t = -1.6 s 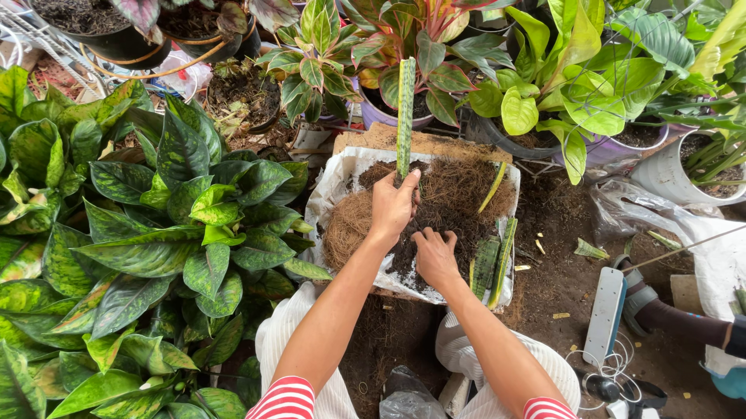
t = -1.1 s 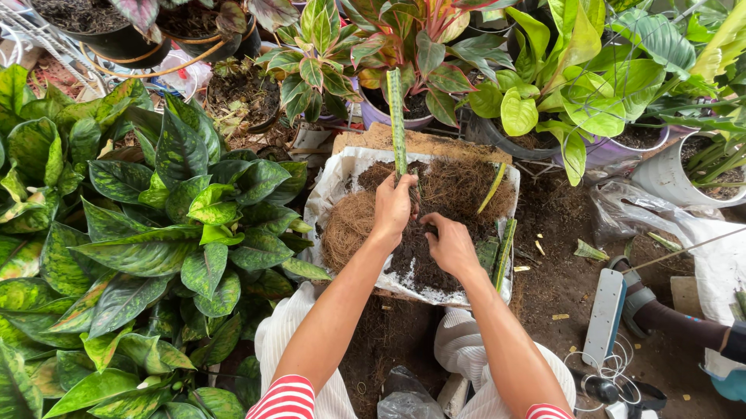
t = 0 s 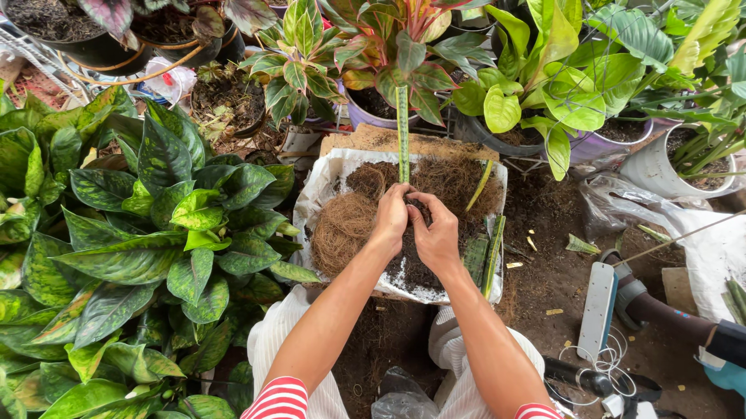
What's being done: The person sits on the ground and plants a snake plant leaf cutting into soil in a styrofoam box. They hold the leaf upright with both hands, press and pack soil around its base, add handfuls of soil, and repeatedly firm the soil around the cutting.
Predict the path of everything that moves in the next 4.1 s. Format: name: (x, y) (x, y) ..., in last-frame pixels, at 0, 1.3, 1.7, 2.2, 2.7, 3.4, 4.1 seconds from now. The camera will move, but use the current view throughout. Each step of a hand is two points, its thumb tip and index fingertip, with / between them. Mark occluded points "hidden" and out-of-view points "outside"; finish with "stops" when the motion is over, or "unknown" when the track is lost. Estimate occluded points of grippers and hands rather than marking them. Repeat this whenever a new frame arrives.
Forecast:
snake plant leaf cutting with soil ball: (403, 142) (427, 147) (421, 145) (425, 147) (424, 144) (409, 138) (440, 143)
left hand: (403, 186)/(415, 192) (403, 183)/(418, 199) (399, 182)/(415, 201) (402, 181)/(414, 207) (401, 177)/(413, 208) (389, 172)/(415, 196) (408, 177)/(418, 209)
right hand: (410, 208)/(412, 195) (414, 203)/(414, 196) (412, 204)/(415, 196) (417, 202)/(419, 197) (416, 204)/(416, 199) (433, 196)/(434, 196) (424, 201)/(419, 189)

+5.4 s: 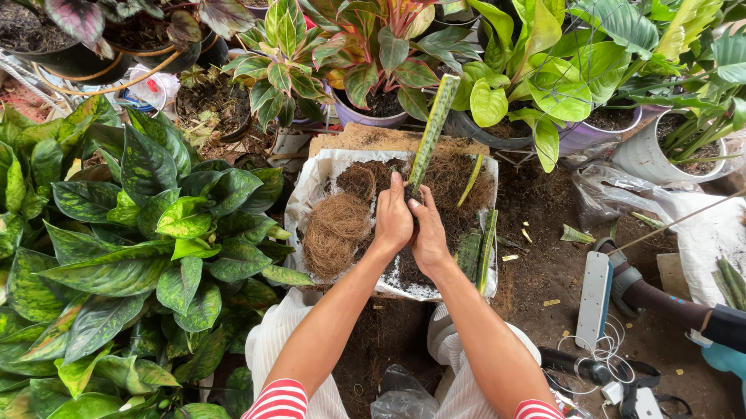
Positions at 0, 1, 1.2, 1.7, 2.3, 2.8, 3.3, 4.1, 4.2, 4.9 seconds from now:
snake plant leaf cutting with soil ball: (430, 137) (455, 155) (453, 149) (462, 156) (449, 146) (446, 143) (453, 144) (461, 151) (455, 148) (428, 137)
left hand: (395, 175)/(410, 190) (403, 178)/(414, 213) (402, 177)/(410, 214) (411, 184)/(417, 212) (398, 180)/(415, 204) (394, 180)/(415, 200) (402, 183)/(422, 195) (406, 186)/(424, 195) (402, 181)/(424, 199) (391, 172)/(421, 197)
right hand: (416, 204)/(417, 187) (415, 201)/(405, 194) (419, 195)/(404, 195) (426, 195)/(402, 190) (416, 201)/(403, 194) (412, 203)/(402, 197) (413, 200)/(405, 194) (415, 201)/(411, 193) (412, 205)/(414, 194) (416, 201)/(421, 189)

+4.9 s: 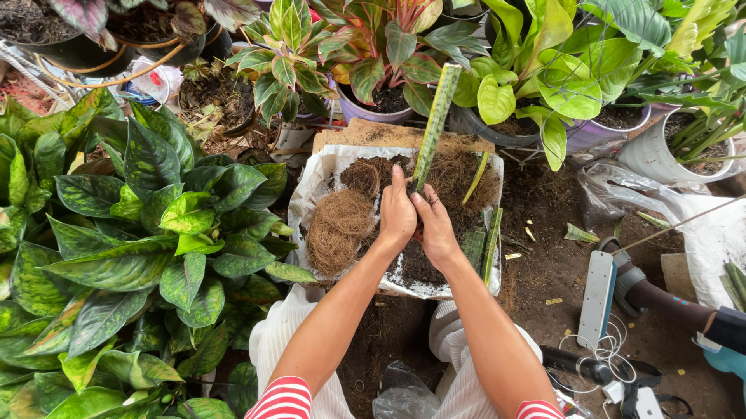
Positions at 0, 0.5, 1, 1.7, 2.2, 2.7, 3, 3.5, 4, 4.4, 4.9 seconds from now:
snake plant leaf cutting with soil ball: (432, 134) (414, 126) (402, 124) (402, 124) (412, 124) (404, 125) (407, 124) (399, 125) (394, 127) (378, 128) (369, 125)
left hand: (395, 169)/(424, 194) (404, 164)/(425, 190) (418, 175)/(425, 189) (419, 171)/(423, 188) (422, 174)/(430, 190) (424, 171)/(423, 191) (402, 164)/(421, 193) (383, 163)/(413, 183) (378, 162)/(409, 184) (373, 159)/(403, 181) (380, 159)/(401, 184)
right hand: (419, 198)/(424, 186) (420, 193)/(412, 178) (420, 195)/(414, 182) (419, 195)/(415, 176) (426, 192)/(419, 177) (422, 194)/(411, 184) (414, 195)/(407, 181) (409, 198)/(406, 180) (403, 201)/(405, 177) (398, 200)/(408, 173) (402, 204)/(410, 199)

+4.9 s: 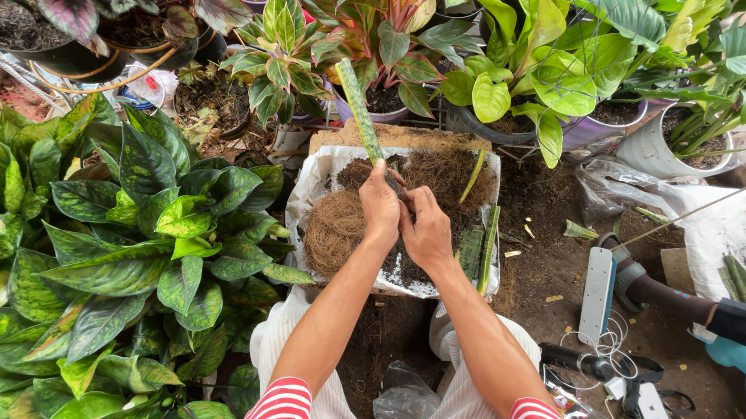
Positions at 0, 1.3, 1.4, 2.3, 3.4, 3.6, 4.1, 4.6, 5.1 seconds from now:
snake plant leaf cutting with soil ball: (365, 126) (367, 137) (368, 137) (357, 137) (386, 127) (387, 127) (390, 127) (387, 127) (396, 121)
left hand: (377, 159)/(399, 184) (397, 172)/(400, 184) (397, 172)/(400, 184) (389, 164)/(390, 177) (370, 158)/(407, 183) (369, 161)/(405, 182) (374, 163)/(406, 180) (370, 164)/(404, 184) (377, 162)/(408, 177)
right hand: (399, 204)/(407, 198) (405, 201)/(408, 206) (405, 200)/(408, 205) (417, 194)/(419, 201) (406, 198)/(405, 176) (395, 200)/(402, 171) (396, 205)/(405, 178) (397, 201)/(400, 177) (406, 200)/(408, 179)

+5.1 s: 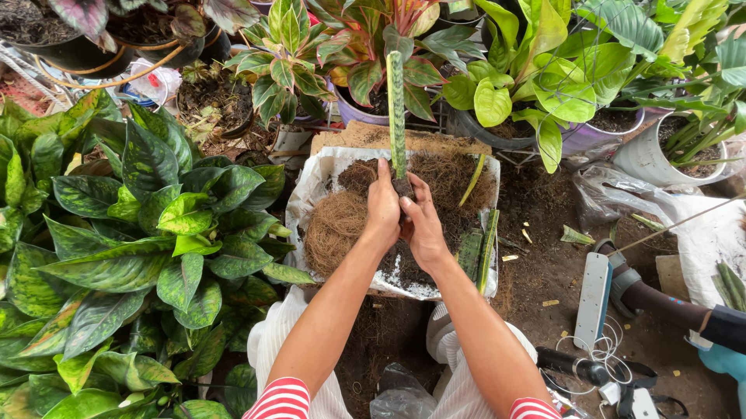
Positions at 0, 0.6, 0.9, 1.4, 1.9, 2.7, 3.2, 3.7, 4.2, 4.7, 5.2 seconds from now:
snake plant leaf cutting with soil ball: (397, 123) (459, 141) (474, 157) (478, 165) (485, 167) (501, 166) (499, 167) (506, 157) (502, 153) stops
left hand: (378, 163)/(409, 179) (404, 173)/(429, 185) (425, 180)/(434, 200) (433, 193)/(434, 191) (438, 199)/(429, 172) (458, 204)/(442, 177) (457, 208)/(450, 187) (461, 208)/(449, 182) (457, 205)/(449, 185) (448, 203)/(438, 186) (426, 181)/(441, 185)
right hand: (406, 202)/(408, 181) (427, 188)/(413, 178) (430, 186)/(418, 178) (437, 188)/(417, 175) (441, 185)/(425, 184) (464, 175)/(448, 169) (463, 178)/(443, 175) (472, 174)/(440, 172) (472, 178)/(439, 180) (458, 180)/(438, 199) (455, 175)/(444, 200)

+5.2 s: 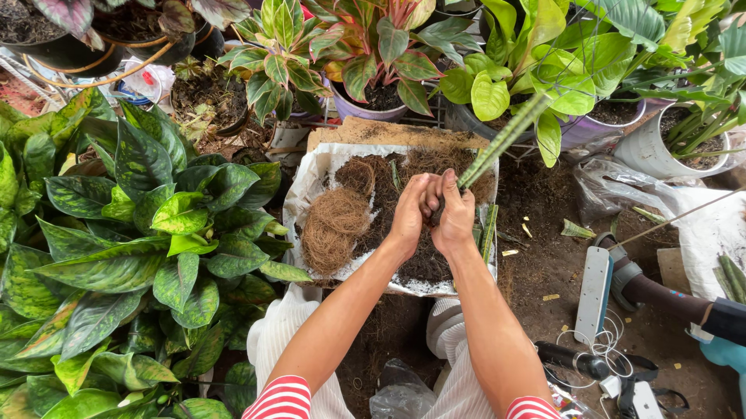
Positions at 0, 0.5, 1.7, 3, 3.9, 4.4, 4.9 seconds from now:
snake plant leaf cutting with soil ball: (497, 147) (489, 152) (475, 146) (455, 141) (465, 139) (466, 139) (474, 138)
left hand: (424, 177)/(439, 180) (414, 178)/(432, 188) (412, 177)/(437, 183) (407, 174)/(424, 191) stops
right hand: (453, 170)/(442, 196) (432, 180)/(426, 166) (437, 182)/(431, 180) (423, 183)/(421, 178) (434, 178)/(426, 204) (426, 179)/(421, 179) (432, 176)/(431, 173)

